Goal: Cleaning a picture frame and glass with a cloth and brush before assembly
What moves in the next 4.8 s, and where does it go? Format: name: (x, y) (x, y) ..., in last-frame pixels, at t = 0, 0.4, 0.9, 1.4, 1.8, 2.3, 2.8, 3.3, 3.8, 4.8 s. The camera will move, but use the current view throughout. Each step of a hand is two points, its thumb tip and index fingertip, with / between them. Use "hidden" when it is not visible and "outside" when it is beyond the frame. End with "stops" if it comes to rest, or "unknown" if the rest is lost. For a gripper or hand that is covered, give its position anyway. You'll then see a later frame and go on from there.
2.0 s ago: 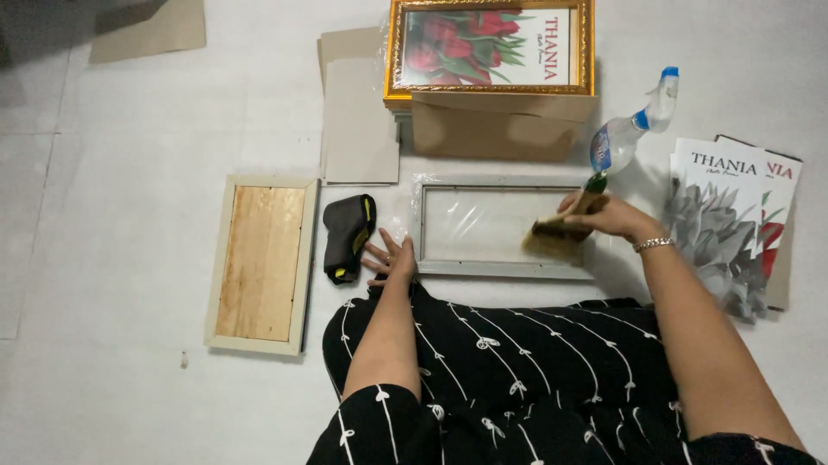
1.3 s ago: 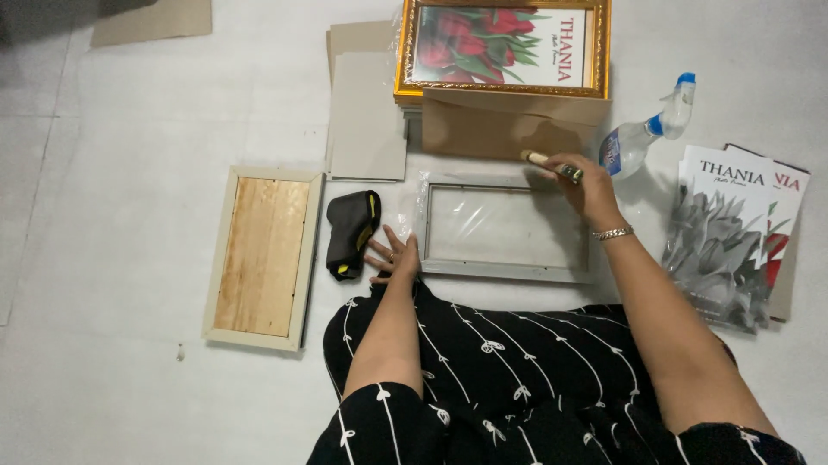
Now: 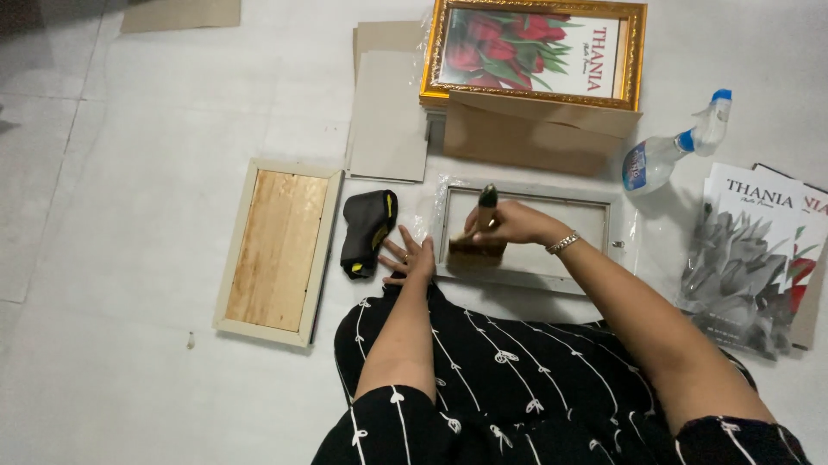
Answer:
wide paintbrush with green-tipped wooden handle: (480, 238) (475, 183) (470, 164) (496, 208) (606, 217) (616, 209) (621, 259) (521, 245) (475, 221) (541, 181)
right hand: (476, 241)/(469, 225) (469, 186)/(469, 170) (463, 177)/(466, 163) (501, 226)/(492, 212) (620, 231)/(608, 214) (602, 213)/(618, 215) (609, 260)/(625, 257) (525, 253)/(519, 245) (470, 216)/(479, 208) (536, 185)/(543, 179)

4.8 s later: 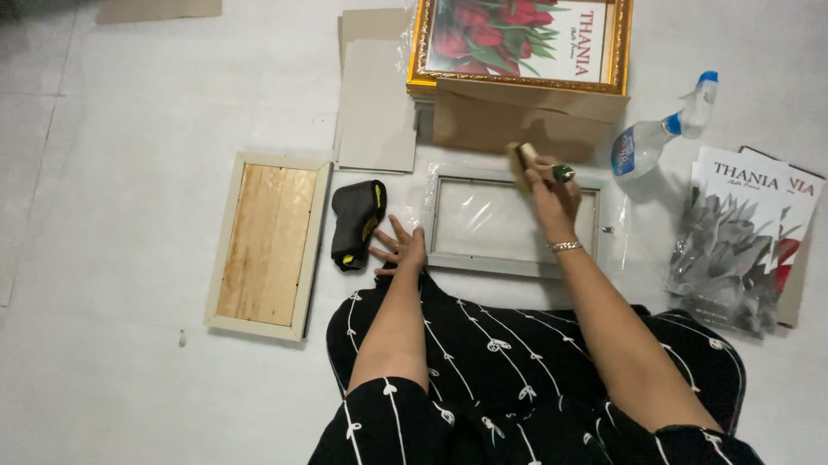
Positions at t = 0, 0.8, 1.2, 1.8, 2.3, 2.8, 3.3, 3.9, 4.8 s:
wide paintbrush with green-tipped wooden handle: (533, 168) (466, 199) (490, 162) (537, 222) (571, 220) (589, 209) (586, 189) (531, 221) (489, 154)
right hand: (527, 172)/(535, 165) (456, 196)/(461, 190) (483, 171)/(490, 168) (536, 221)/(534, 210) (567, 224)/(566, 212) (588, 212)/(587, 209) (588, 196)/(588, 190) (530, 224)/(527, 216) (482, 168)/(486, 160)

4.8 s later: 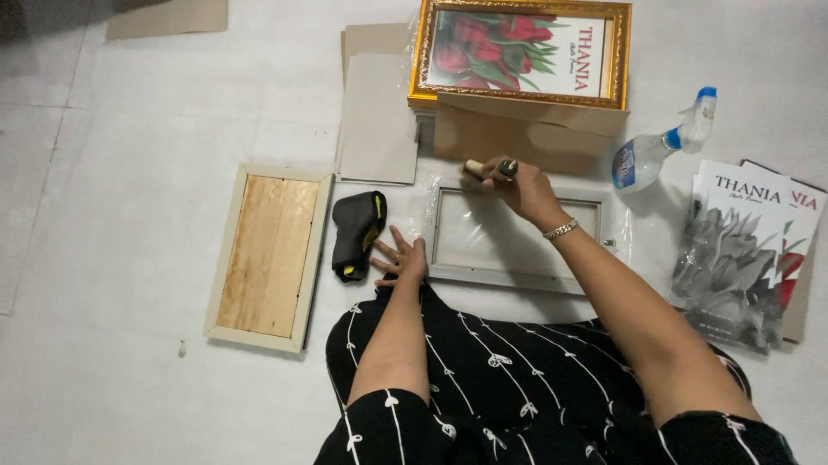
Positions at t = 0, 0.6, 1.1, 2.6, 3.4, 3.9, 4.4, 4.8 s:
wide paintbrush with green-tipped wooden handle: (488, 169) (460, 189) (616, 216) (509, 240) (593, 262) (594, 243) (556, 235) (501, 252)
right hand: (481, 183)/(485, 175) (454, 189)/(464, 178) (619, 210)/(626, 227) (500, 250)/(508, 233) (590, 267)/(597, 254) (594, 240)/(606, 236) (553, 230)/(558, 223) (503, 250)/(500, 236)

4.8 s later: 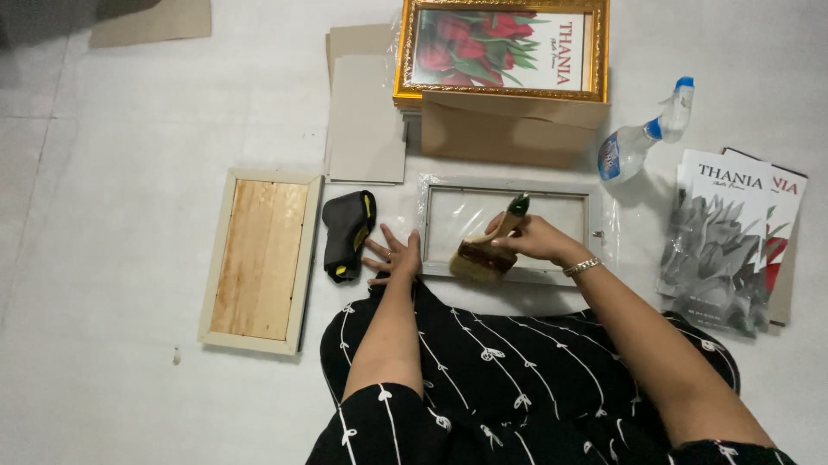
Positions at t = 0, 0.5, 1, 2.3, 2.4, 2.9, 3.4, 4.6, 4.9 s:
wide paintbrush with green-tipped wooden handle: (492, 245) (465, 237) (448, 228) (550, 212) (591, 217) (515, 224) (510, 262) (493, 277) (635, 267)
left hand: (413, 230)/(381, 228) (416, 228)/(382, 226) (417, 229)/(384, 226) (412, 227)/(381, 224) (410, 224)/(382, 221) (438, 248)/(426, 242) (413, 236)/(407, 235) stops
right hand: (494, 243)/(490, 229) (468, 237)/(464, 223) (447, 224)/(452, 220) (541, 198)/(550, 201) (578, 198)/(590, 204) (504, 205)/(508, 192) (489, 223)/(503, 218) (476, 242)/(482, 233) (588, 225)/(595, 216)

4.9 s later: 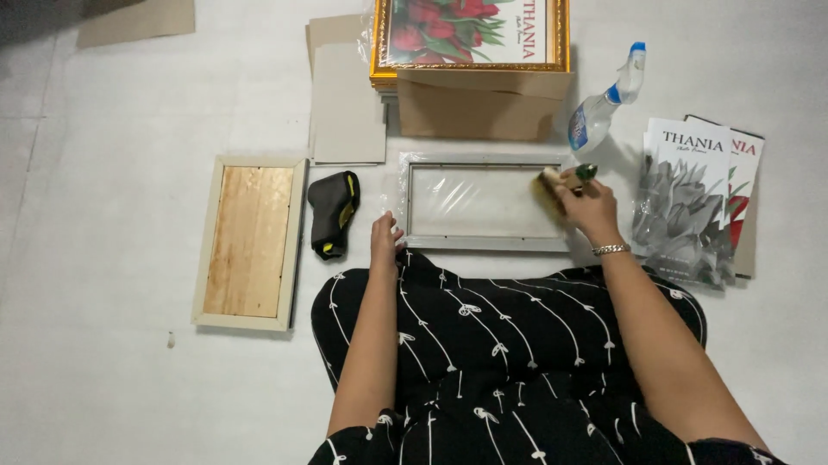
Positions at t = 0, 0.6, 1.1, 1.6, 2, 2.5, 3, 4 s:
wide paintbrush with green-tipped wooden handle: (560, 187) (571, 163) (642, 161) (623, 185) (613, 186) stops
clear spray bottle with blue nozzle: (602, 108) (602, 108) (602, 108) (602, 108) (604, 114) (619, 216) (553, 212) (616, 119)
left hand: (389, 211)/(390, 215) (394, 213)/(395, 218) (399, 220)/(396, 222) (396, 222)/(392, 226) (396, 220)/(391, 221) (400, 221)/(397, 224) (401, 223)/(398, 224) (389, 217)/(386, 214)
right hand: (556, 193)/(562, 185) (561, 169)/(573, 167) (631, 177)/(633, 161) (614, 209)/(612, 205) (600, 100)/(626, 90) (564, 181)/(577, 185) (513, 204)/(534, 218) (629, 91)/(645, 87)

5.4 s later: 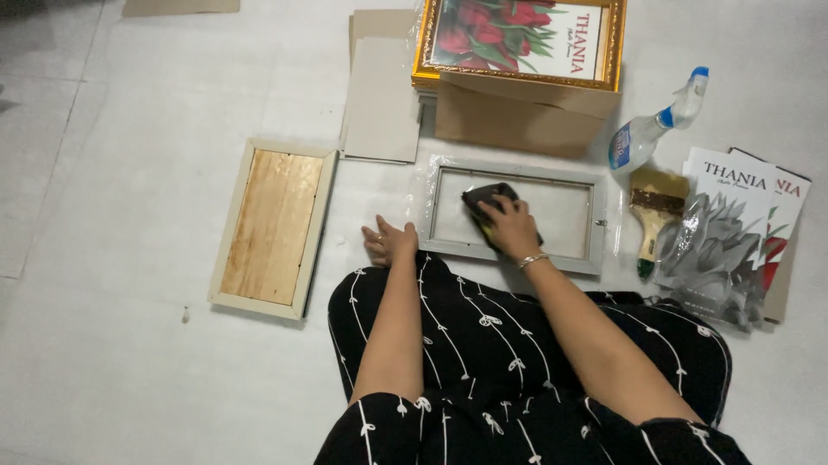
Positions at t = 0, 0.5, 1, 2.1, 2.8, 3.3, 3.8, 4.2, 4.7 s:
dark gray and yellow cloth: (494, 212) (501, 215) (541, 225) (571, 233) (453, 223) (563, 214) (459, 201) (547, 214) (496, 211)
right hand: (487, 225)/(480, 204) (494, 232)/(485, 213) (552, 238)/(537, 233) (584, 239)/(568, 243) (448, 230)/(437, 232) (566, 226)/(551, 219) (450, 217)/(436, 191) (539, 228)/(529, 201) (488, 223)/(477, 197)

